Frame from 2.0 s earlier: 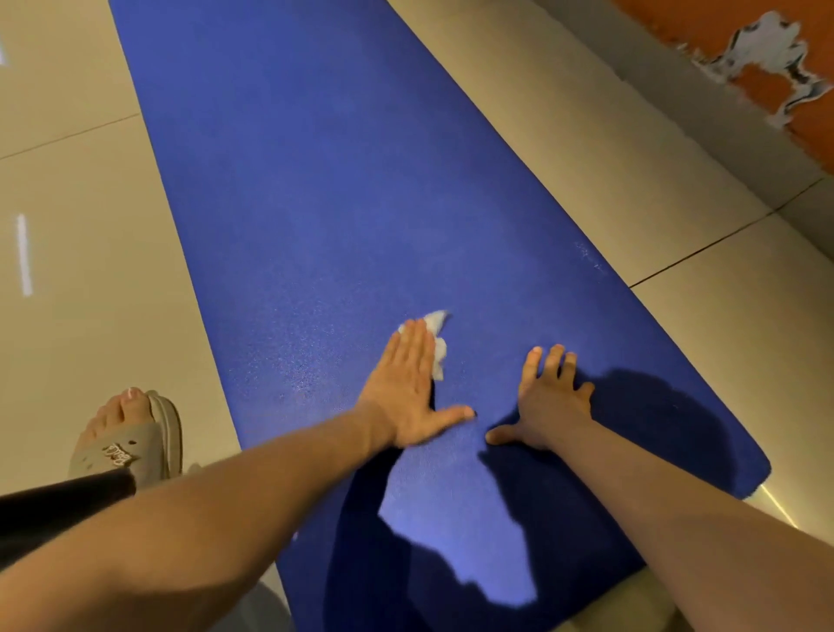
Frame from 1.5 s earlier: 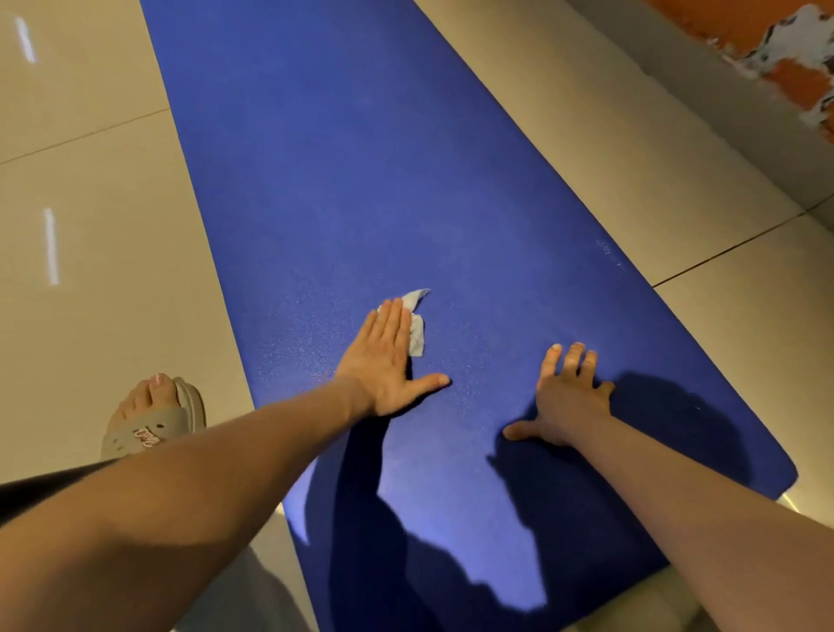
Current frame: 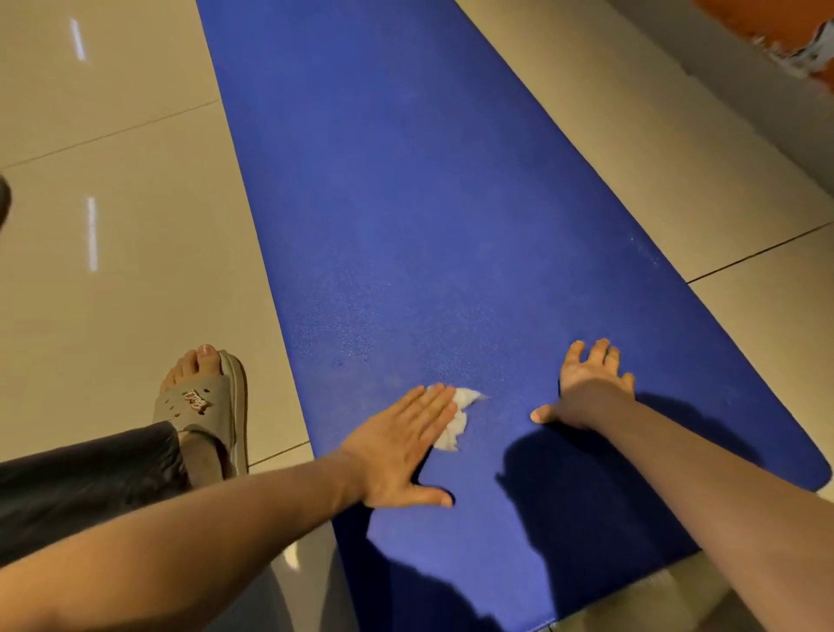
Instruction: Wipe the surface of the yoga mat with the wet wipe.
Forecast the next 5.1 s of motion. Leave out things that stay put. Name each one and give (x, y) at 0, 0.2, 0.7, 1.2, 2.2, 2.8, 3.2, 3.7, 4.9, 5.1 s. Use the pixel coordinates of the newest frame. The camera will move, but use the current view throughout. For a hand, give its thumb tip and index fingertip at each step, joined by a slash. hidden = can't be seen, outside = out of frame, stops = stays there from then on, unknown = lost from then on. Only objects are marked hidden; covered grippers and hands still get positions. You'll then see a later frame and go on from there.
white wet wipe: (452, 412) (399, 322) (407, 377) (422, 427) (367, 381) (350, 389) (326, 357) (311, 390) (297, 380) (307, 415)
left hand: (453, 492)/(449, 395) (430, 378)/(392, 310) (421, 444)/(402, 363) (478, 505)/(419, 417) (404, 431)/(361, 377) (398, 447)/(343, 387) (368, 386)/(309, 350) (344, 426)/(331, 419) (295, 380)/(285, 376) (302, 401)/(310, 421)
right hand: (527, 419)/(581, 339) (481, 464)/(527, 368) (478, 467)/(526, 367) (485, 464)/(526, 370) (442, 482)/(495, 417) (438, 483)/(483, 420) (436, 482)/(484, 417) (433, 482)/(487, 414) stops

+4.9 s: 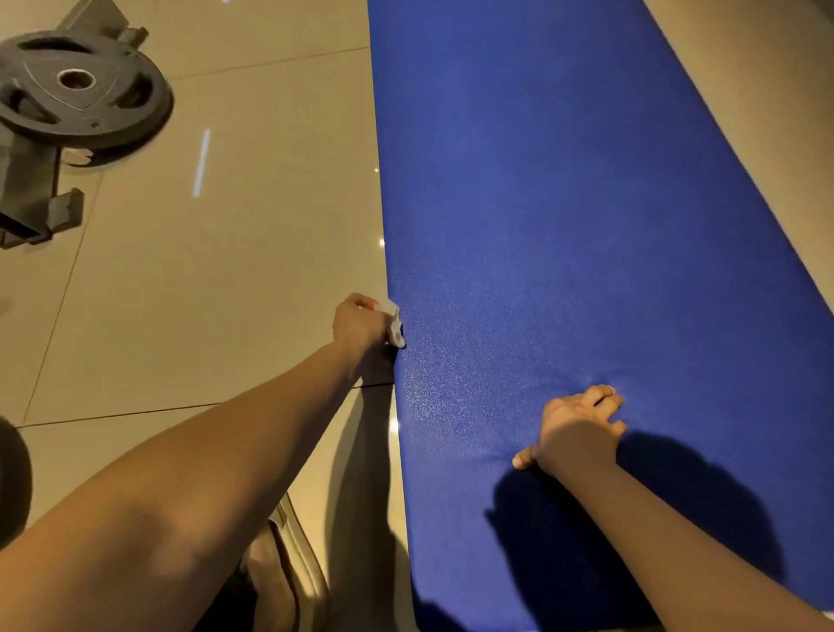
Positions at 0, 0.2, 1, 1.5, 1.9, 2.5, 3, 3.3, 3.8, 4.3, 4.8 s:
white wet wipe: (392, 323) (397, 358) (396, 337) (398, 329) (402, 416) (409, 486) (415, 488) (411, 418) (414, 507) (424, 611) (424, 597)
left hand: (390, 323)/(383, 317) (395, 344)/(399, 364) (401, 339)/(393, 348) (406, 327)/(393, 341) (391, 417)/(399, 421) (399, 483)/(399, 495) (412, 485)/(414, 485) (400, 407)/(397, 415) (411, 503)/(405, 517) (425, 596)/(416, 610) (418, 582)/(413, 600)
right hand: (506, 456)/(570, 403) (504, 455)/(576, 401) (504, 456)/(580, 399) (506, 455)/(578, 400) (506, 459)/(577, 413) (509, 459)/(591, 396) (511, 461)/(593, 396) (511, 461)/(593, 395) (510, 462)/(592, 394) (511, 461)/(591, 395) (510, 462)/(582, 404)

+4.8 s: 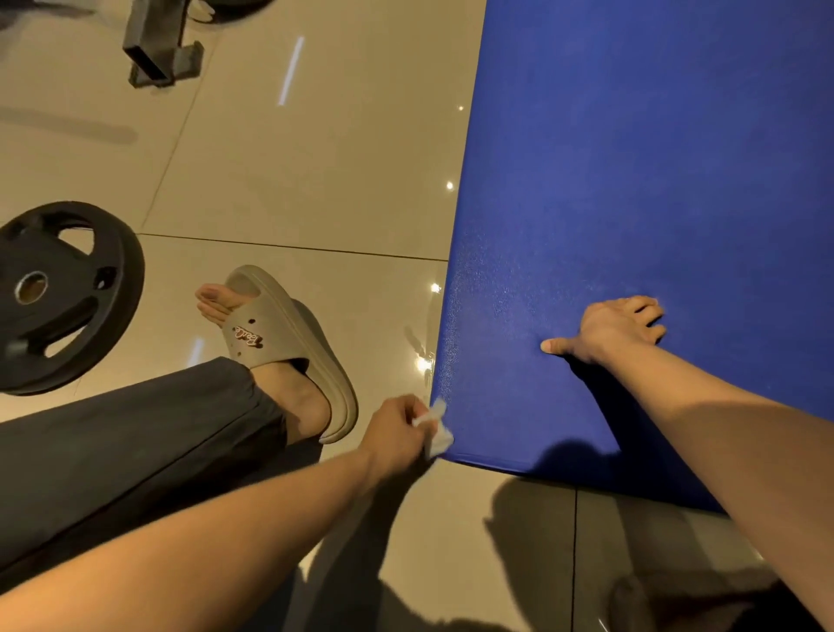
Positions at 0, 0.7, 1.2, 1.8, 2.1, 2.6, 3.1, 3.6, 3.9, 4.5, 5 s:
white wet wipe: (435, 429) (437, 459) (464, 399) (439, 442) (485, 451) (480, 454) (485, 448) (519, 454) (676, 487) (633, 463) (627, 450)
left hand: (433, 418)/(426, 427) (440, 450)/(429, 450) (454, 401)/(463, 393) (439, 403)/(425, 394) (446, 403)/(442, 356) (438, 451)/(455, 354) (440, 450)/(455, 359) (458, 461)/(458, 357) (456, 464)/(454, 365) (477, 409)/(467, 312) (486, 404)/(466, 313)
right hand: (536, 348)/(620, 318) (538, 345)/(633, 307) (457, 396)/(458, 377) (434, 437)/(445, 431) (487, 454)/(486, 451) (484, 448)/(482, 452) (491, 449)/(492, 445) (523, 456)/(522, 449) (676, 488)/(681, 491) (634, 465)/(633, 467) (642, 464)/(629, 462)

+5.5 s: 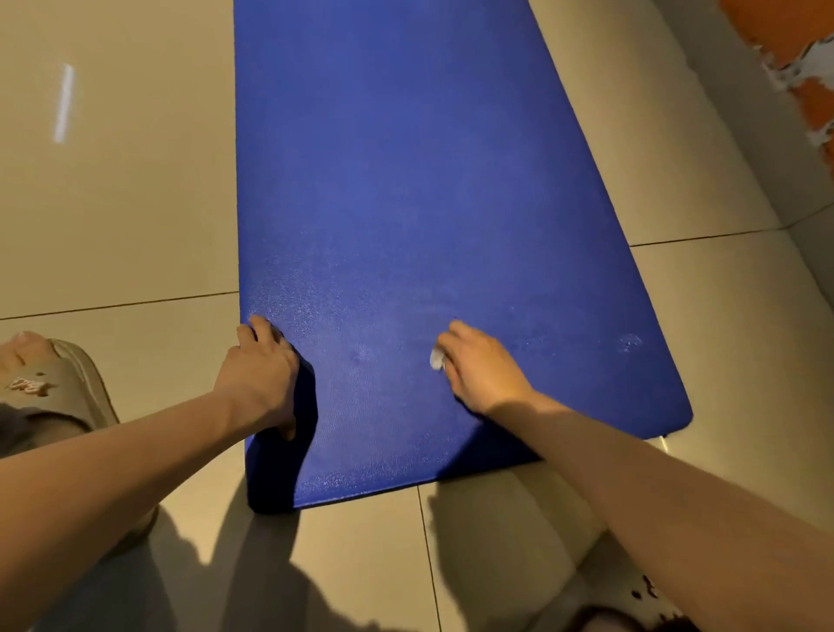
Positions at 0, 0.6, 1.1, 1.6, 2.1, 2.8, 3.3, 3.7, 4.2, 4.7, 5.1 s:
white wet wipe: (438, 358) (454, 433) (448, 298) (473, 428) (412, 357) (390, 359) (401, 299) (389, 410) (373, 332) (350, 438) (371, 340)
left hand: (307, 433)/(268, 343) (302, 438)/(273, 328) (304, 440)/(269, 326) stops
right hand: (457, 361)/(445, 367) (474, 432)/(461, 437) (465, 300)/(458, 310) (486, 425)/(481, 432) (428, 353)/(424, 368) (386, 350)/(407, 374) (408, 299)/(408, 301) (415, 457)/(391, 442) (379, 397)/(371, 337) (377, 508)/(364, 453) (371, 394)/(372, 342)

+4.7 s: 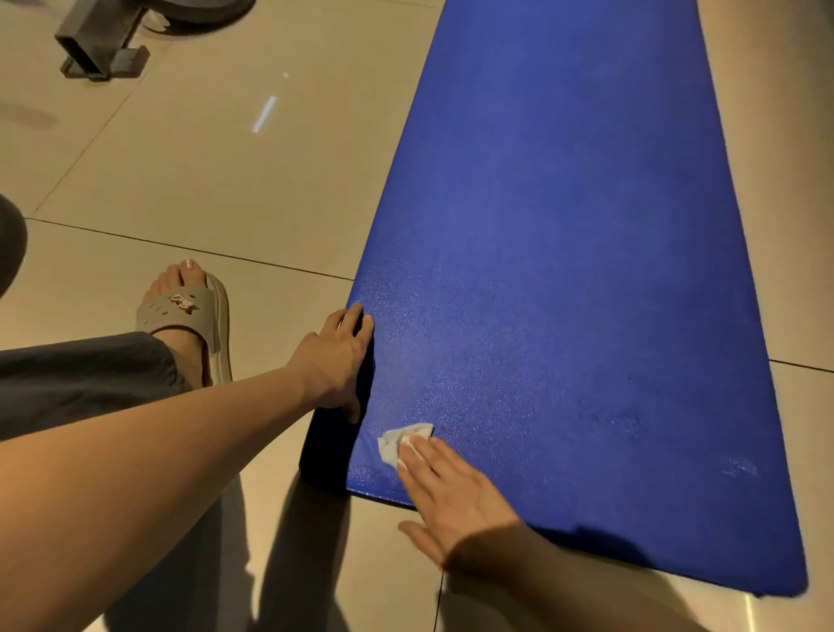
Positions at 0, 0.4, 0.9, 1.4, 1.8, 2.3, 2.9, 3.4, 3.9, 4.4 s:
white wet wipe: (403, 443) (453, 359) (484, 369) (450, 322) (387, 428) (393, 405) (400, 341) (409, 309) (343, 384) (348, 407)
left hand: (360, 420)/(369, 310) (358, 420)/(368, 313) (361, 418)/(368, 311) (362, 417)/(331, 362) (351, 488)/(330, 410) (342, 476)/(332, 413) (342, 477)/(332, 405) (340, 479)/(330, 404) (293, 436)/(326, 422) (296, 435)/(327, 429)
right hand: (406, 521)/(410, 463) (436, 409)/(453, 361) (472, 418)/(490, 372) (442, 360)/(458, 324) (405, 475)/(393, 432) (382, 471)/(382, 406) (364, 400)/(391, 343) (385, 356)/(413, 305) (354, 447)/(350, 383) (321, 480)/(328, 420)

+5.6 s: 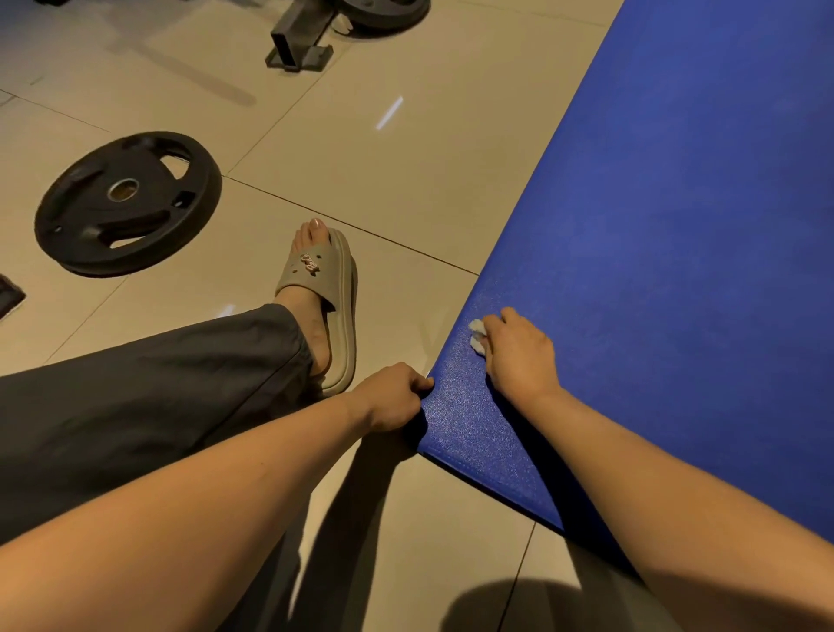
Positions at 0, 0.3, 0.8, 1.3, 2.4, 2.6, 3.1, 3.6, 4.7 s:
white wet wipe: (480, 337) (421, 422) (463, 396) (621, 481) (665, 562) (646, 551) (732, 601) (698, 596) outside
left hand: (407, 400)/(432, 399) (410, 407)/(434, 405) (417, 410)/(435, 398) (484, 459)/(440, 386) (544, 493)/(527, 412) (535, 489)/(528, 414) (628, 581)/(627, 463) (648, 579)/(621, 469) (654, 582)/(635, 469)
right hand: (483, 345)/(490, 343) (433, 426)/(430, 420) (476, 404)/(476, 405) (633, 488)/(635, 490) (658, 559)/(673, 579) (640, 551)/(648, 572) (744, 608)/(740, 605) (706, 604)/(704, 592) outside

